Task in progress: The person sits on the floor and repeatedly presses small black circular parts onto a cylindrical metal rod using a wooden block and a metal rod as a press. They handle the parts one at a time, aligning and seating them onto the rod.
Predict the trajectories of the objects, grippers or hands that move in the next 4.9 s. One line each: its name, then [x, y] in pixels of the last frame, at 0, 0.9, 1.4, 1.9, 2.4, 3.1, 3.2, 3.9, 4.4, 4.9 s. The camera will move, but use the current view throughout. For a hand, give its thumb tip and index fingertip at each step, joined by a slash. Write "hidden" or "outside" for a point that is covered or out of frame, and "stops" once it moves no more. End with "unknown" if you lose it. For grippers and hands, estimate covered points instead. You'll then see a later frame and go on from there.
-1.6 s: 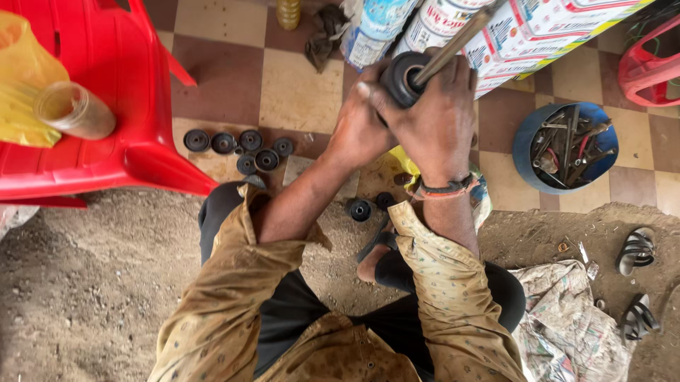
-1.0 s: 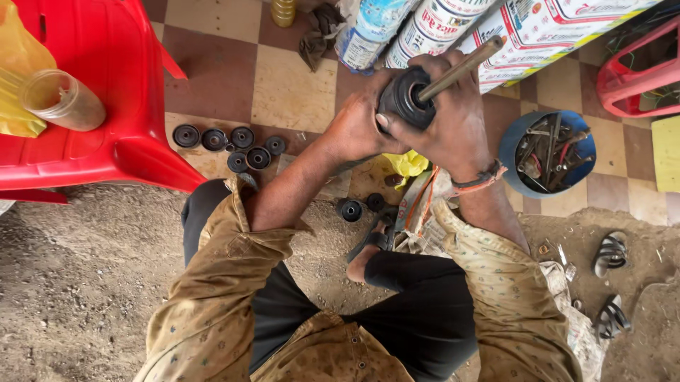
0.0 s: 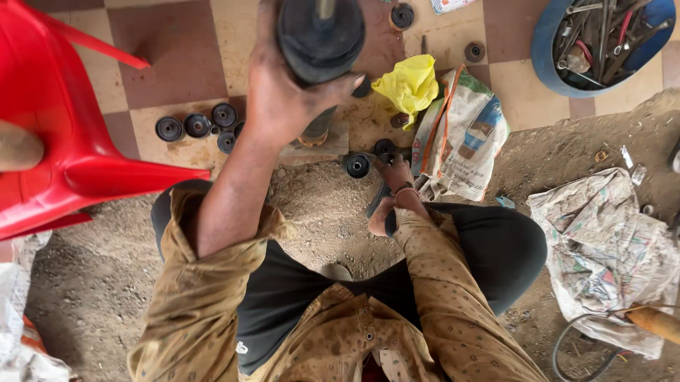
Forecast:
long black cylindrical pump stack on a metal shaft: [318, 85] [329, 68] [337, 72] [344, 69] [342, 74] [339, 97] [337, 100] [328, 92] [348, 82] [352, 79]
black cup-shaped ring with a metal bush: [387, 159] [360, 132] stops
flat black impeller disc: [321, 27] [293, 64] [299, 44] [309, 47] [291, 44] [317, 30] [317, 29] [314, 29] [310, 33] [290, 23]
thin metal hacksaw blade: hidden hidden hidden hidden hidden [380, 57] [377, 73] [349, 92] [341, 67] [327, 49]
left hand: [358, 87]/[304, 6] [341, 122]/[261, 21] [332, 104]/[227, 11] [335, 115]/[241, 15] [265, 108]/[209, 24] [310, 24]/outside [319, 19]/outside [320, 29]/[307, 12] [308, 27]/[292, 3] [293, 24]/outside
right hand: [370, 156]/[394, 144] [361, 138]/[367, 110] [377, 162]/[383, 158] [372, 151]/[370, 144] [373, 147]/[371, 140] [384, 68]/[381, 66] [389, 65]/[383, 64] [362, 72]/[357, 71] [377, 86]/[322, 120] [337, 82]/[306, 113]

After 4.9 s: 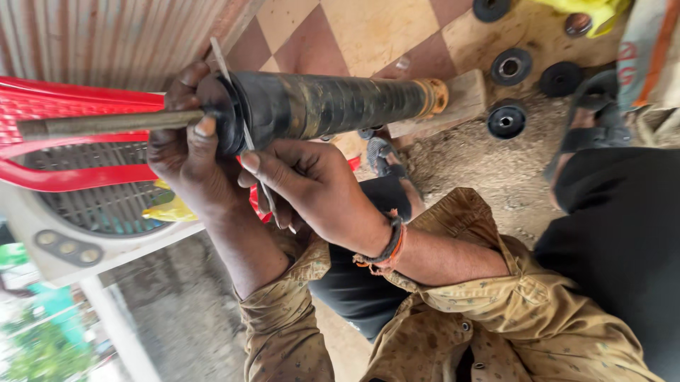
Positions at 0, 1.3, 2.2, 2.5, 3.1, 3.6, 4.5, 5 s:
long black cylindrical pump stack on a metal shaft: [329, 104] [337, 102] [321, 108] [312, 117] [313, 122] [320, 106] [324, 97] [321, 96]
flat black impeller disc: [221, 115] [207, 124] [210, 123] [219, 121] [258, 101] [256, 96] [198, 91] [400, 64]
thin metal hacksaw blade: [244, 127] [244, 94] [470, 59] [538, 74] hidden hidden hidden hidden
left hand: [213, 123]/[194, 102] [201, 135]/[181, 118] [195, 120]/[187, 102] [208, 124]/[196, 115] [314, 129]/[224, 85] [328, 110]/[239, 58] [328, 107]/[235, 59] [337, 119]/[247, 68]
right hand: [254, 159]/[251, 188] [247, 169]/[251, 190] [451, 78]/[452, 82] [511, 88]/[526, 89] [499, 25]/[503, 22] [241, 118]/[223, 98] [186, 125]/[182, 55] [427, 40]/[385, 44]

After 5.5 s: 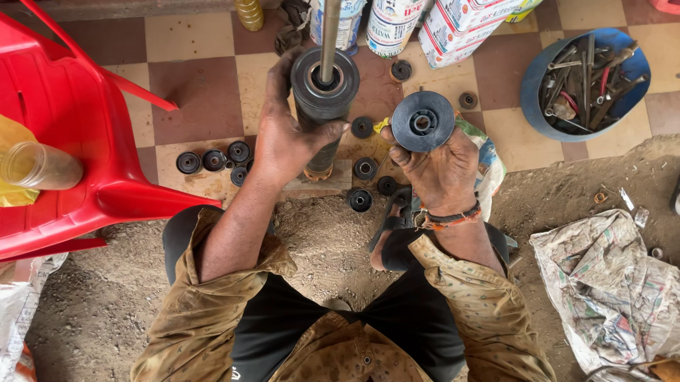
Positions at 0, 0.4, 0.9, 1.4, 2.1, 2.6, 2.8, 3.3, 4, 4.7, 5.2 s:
long black cylindrical pump stack on a metal shaft: [321, 133] [323, 131] [324, 136] [324, 136] [324, 136] [324, 136] [324, 136] [324, 136] [324, 136] [312, 122] [305, 130]
flat black impeller disc: [422, 121] [432, 125] [490, 105] hidden hidden [404, 161] [387, 200] [360, 198] stops
left hand: [349, 127]/[297, 51] [341, 126]/[283, 44] [103, 70]/[139, 42] [159, 75]/[185, 68] [146, 88]/[178, 121] [119, 95]/[155, 124] [116, 94]/[151, 125] [123, 99]/[147, 130] [307, 127]/[258, 66] [361, 116]/[306, 54] [356, 101]/[314, 55]
right hand: [451, 116]/[413, 107] [464, 118]/[423, 104] [500, 113]/[474, 105] [493, 137]/[467, 142] [476, 155]/[481, 163] [409, 155]/[416, 156] [384, 199]/[394, 198] [360, 202]/[367, 195] [386, 143]/[384, 140] [310, 109]/[352, 50] [315, 106]/[365, 42]

